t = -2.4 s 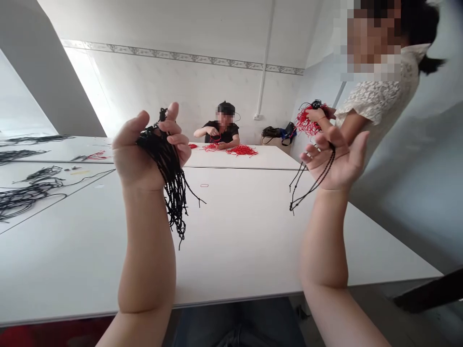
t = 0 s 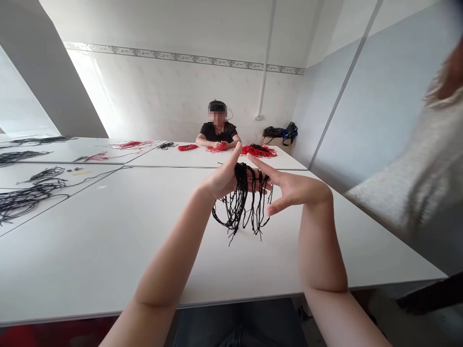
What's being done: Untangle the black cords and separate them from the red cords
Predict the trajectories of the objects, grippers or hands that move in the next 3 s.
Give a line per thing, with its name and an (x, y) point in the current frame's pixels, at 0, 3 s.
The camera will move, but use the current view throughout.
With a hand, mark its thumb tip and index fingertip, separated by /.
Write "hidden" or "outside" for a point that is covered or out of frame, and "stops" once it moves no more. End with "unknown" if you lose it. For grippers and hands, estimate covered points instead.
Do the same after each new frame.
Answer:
single black cord loop: (263, 202) (255, 188)
left hand: (244, 141)/(269, 175) (222, 139)/(239, 138)
right hand: (265, 215)/(249, 154) (254, 160)/(244, 163)

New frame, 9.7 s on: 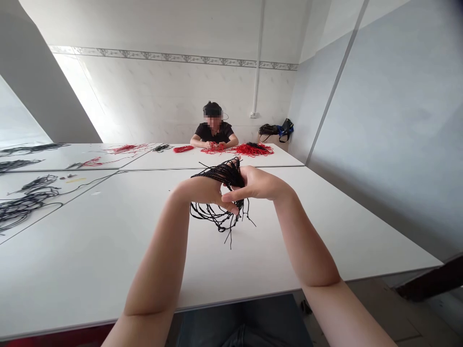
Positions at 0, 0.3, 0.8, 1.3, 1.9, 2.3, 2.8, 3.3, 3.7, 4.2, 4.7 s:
bundle of black cords: (226, 188) (228, 188) (252, 196) (243, 197) (244, 177) (263, 167) (266, 174) (267, 176) (293, 170) (270, 178) (264, 174)
left hand: (239, 210)/(241, 181) (242, 209)/(241, 187) (239, 189)/(238, 169) (247, 185)/(243, 175) (260, 186)/(259, 172) (273, 190)/(270, 191) (273, 189)/(272, 199) (247, 205)/(243, 209) (225, 199)/(224, 194) (285, 196)/(276, 192) (245, 202)/(245, 199)

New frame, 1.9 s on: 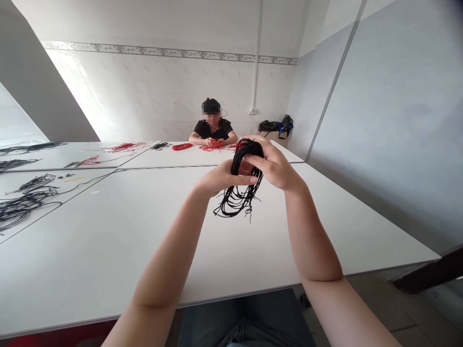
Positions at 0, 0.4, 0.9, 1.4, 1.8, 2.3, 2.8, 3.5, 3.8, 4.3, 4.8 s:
bundle of black cords: (242, 173) (262, 164) (265, 171) (266, 173) (292, 166) (269, 175) (263, 171) (292, 162) (295, 163) (289, 163) (273, 168)
left hand: (259, 182)/(257, 169) (273, 186)/(269, 188) (272, 186)/(271, 196) (246, 202)/(242, 206) (223, 196)/(223, 192) (284, 192)/(275, 189) (244, 199)/(244, 196) (232, 187)/(221, 200) (233, 186)/(219, 202) (237, 180)/(235, 161) (250, 177)/(247, 171)
right hand: (245, 154)/(237, 149) (280, 129)/(267, 129) (280, 136)/(288, 145) (298, 127)/(303, 139) (325, 122)/(325, 138) (289, 127)/(293, 143) (293, 128)/(299, 144) (324, 133)/(329, 143) (327, 135)/(330, 143) (309, 132)/(312, 142) (272, 139)/(283, 151)

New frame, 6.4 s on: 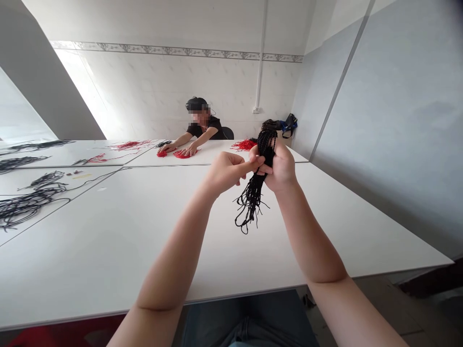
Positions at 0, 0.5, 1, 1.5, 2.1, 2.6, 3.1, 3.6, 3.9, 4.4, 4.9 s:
bundle of black cords: (259, 173) (259, 178) (272, 168) (263, 173) (259, 175) (259, 174) (258, 171) (257, 171) (257, 172) (255, 168) (259, 167)
left hand: (263, 162)/(242, 180) (246, 187)/(212, 191) (246, 171)/(226, 183) (256, 167)/(259, 156) (254, 169)/(249, 167) (252, 167)/(246, 167) (249, 164)/(247, 163) (248, 167)/(250, 160) (256, 168)/(252, 157) (266, 172)/(247, 158) (269, 169)/(250, 158)
right hand: (265, 135)/(265, 156) (263, 131)/(272, 151) (272, 144)/(283, 154) (262, 167)/(266, 170) (254, 169)/(260, 172) (254, 166)/(250, 158) (253, 160)/(245, 151) (253, 156)/(249, 153) (253, 156)/(252, 152) (246, 162)/(247, 153) (249, 156)/(253, 150)

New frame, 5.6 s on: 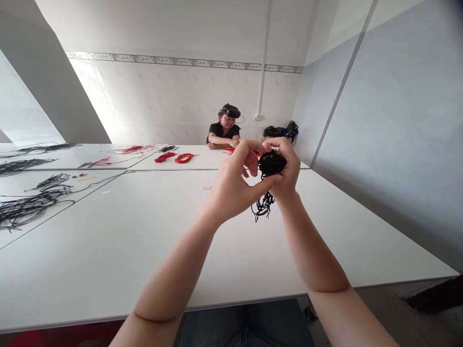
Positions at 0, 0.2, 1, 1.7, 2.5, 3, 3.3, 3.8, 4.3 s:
left hand: (278, 179)/(268, 155) (277, 179)/(268, 160) (276, 179)/(265, 160) (272, 176)/(262, 165) (275, 175)/(267, 159) (264, 166)/(258, 154) (265, 166)/(262, 169) (272, 163)/(258, 168) (278, 173)/(266, 173)
right hand: (266, 155)/(264, 155) (267, 157)/(265, 156) (269, 156)/(264, 154) (266, 157)/(261, 157) (267, 139)/(267, 169) (258, 147)/(270, 169) (261, 150)/(277, 174) (260, 153)/(271, 176) (264, 150)/(257, 159)

